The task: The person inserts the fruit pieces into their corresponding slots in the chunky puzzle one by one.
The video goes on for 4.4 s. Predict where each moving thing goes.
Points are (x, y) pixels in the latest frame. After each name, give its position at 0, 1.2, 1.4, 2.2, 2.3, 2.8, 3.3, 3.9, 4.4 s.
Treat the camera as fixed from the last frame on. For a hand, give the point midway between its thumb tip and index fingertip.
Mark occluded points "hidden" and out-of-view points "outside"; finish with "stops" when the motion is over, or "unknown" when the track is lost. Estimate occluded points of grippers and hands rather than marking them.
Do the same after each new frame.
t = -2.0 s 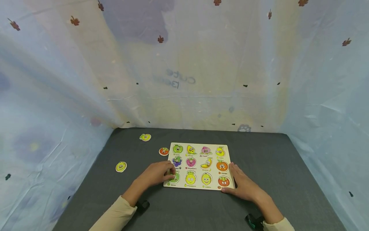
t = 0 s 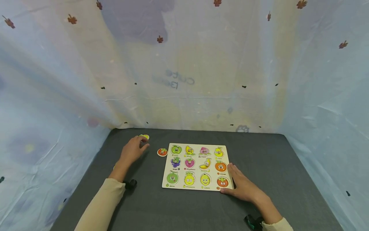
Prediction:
yellow pineapple puzzle piece: (145, 137) (144, 138) (144, 138) (144, 138) (144, 138) (144, 139) (148, 140) (155, 142) (163, 147)
left hand: (145, 145) (139, 138) (139, 138) (140, 138) (140, 138) (140, 139) (144, 139) (152, 141) (161, 146)

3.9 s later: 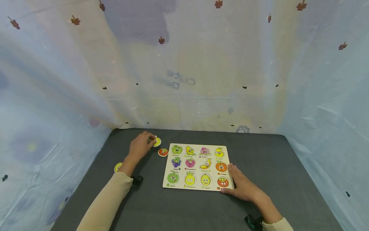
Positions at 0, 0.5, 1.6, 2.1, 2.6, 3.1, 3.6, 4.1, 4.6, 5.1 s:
yellow pineapple puzzle piece: (156, 142) (164, 146) (179, 161) (184, 168) (188, 175) (190, 178) stops
left hand: (153, 141) (162, 146) (177, 162) (183, 168) (186, 174) (188, 177) stops

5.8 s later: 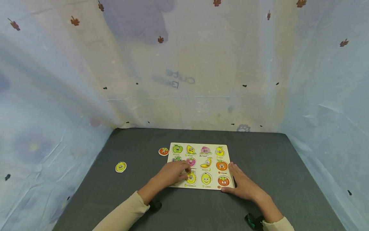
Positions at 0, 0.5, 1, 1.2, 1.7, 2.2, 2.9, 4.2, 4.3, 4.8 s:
yellow lemon puzzle piece: (121, 167) (121, 167) (121, 167) (121, 167) hidden hidden (121, 167) (122, 166) (123, 165) (132, 160)
left hand: (187, 177) (177, 173) (162, 169) (156, 168) (143, 165) (133, 165) (121, 166) (119, 168) (120, 167) (128, 162)

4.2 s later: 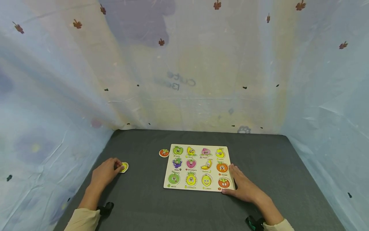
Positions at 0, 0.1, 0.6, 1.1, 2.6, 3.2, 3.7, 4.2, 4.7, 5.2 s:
yellow lemon puzzle piece: (123, 167) (124, 166) (133, 162) (142, 160) (177, 163) (187, 166) (196, 172) (203, 177) (206, 179) (207, 180)
left hand: (119, 169) (121, 168) (129, 164) (138, 161) (173, 165) (185, 168) (194, 173) (201, 178) (204, 180) (206, 181)

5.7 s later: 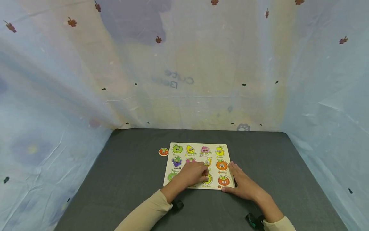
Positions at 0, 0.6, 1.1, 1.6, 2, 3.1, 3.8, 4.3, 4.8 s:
left hand: (205, 179) (203, 178) (191, 170) (180, 162) (173, 156) (162, 153) stops

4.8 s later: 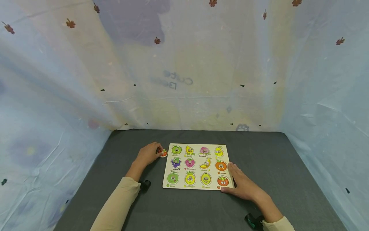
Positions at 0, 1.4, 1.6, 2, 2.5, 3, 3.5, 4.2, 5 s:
red tomato puzzle piece: (163, 153) (165, 152) (168, 152) (176, 154) (186, 158) (195, 162) (205, 167) (216, 175) (224, 182)
left hand: (160, 154) (163, 153) (165, 154) (173, 156) (183, 160) (192, 163) (202, 169) (213, 175) (221, 181)

